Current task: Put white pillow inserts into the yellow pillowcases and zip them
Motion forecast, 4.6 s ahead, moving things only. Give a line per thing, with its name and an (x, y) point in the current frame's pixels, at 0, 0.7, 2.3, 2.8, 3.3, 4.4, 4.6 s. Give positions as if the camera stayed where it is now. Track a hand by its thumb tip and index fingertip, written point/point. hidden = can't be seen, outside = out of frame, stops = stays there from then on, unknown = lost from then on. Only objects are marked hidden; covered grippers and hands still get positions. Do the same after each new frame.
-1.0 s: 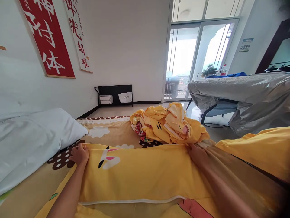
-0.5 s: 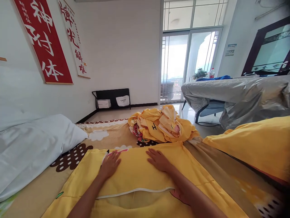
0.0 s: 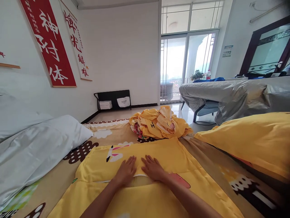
yellow rabbit-print pillowcase: (140, 189) hidden (140, 195) stops

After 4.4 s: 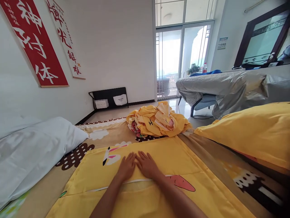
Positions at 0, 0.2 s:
left hand: (128, 159)/(129, 152) (108, 168)/(106, 160)
right hand: (141, 158)/(140, 151) (164, 159)/(165, 151)

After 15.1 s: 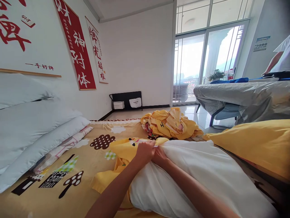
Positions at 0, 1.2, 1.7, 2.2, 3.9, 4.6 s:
yellow rabbit-print pillowcase: (120, 170) (126, 173) (132, 180) (130, 184) (92, 180) (91, 172)
white pillow insert: (190, 179) (189, 153) (195, 170) (187, 174) (146, 183) (150, 183)
left hand: (152, 146)/(153, 146) (154, 198)/(146, 195) (166, 173)/(165, 179) (141, 174)/(144, 168) (88, 163)/(86, 167) (129, 143)/(128, 144)
right hand: (148, 149)/(145, 148) (140, 152)/(132, 156) (145, 165)/(146, 162) (161, 169)/(153, 167) (156, 168)/(154, 155) (127, 166)/(122, 162)

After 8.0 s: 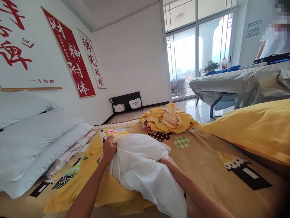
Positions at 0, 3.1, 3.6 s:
yellow rabbit-print pillowcase: (97, 173) (137, 172) (133, 130)
white pillow insert: (145, 170) hidden (136, 155)
left hand: (114, 143)/(116, 139) (111, 208)/(109, 187) (125, 139)/(121, 132)
right hand: (160, 157)/(157, 151) (168, 195)/(161, 178) (139, 136)/(136, 130)

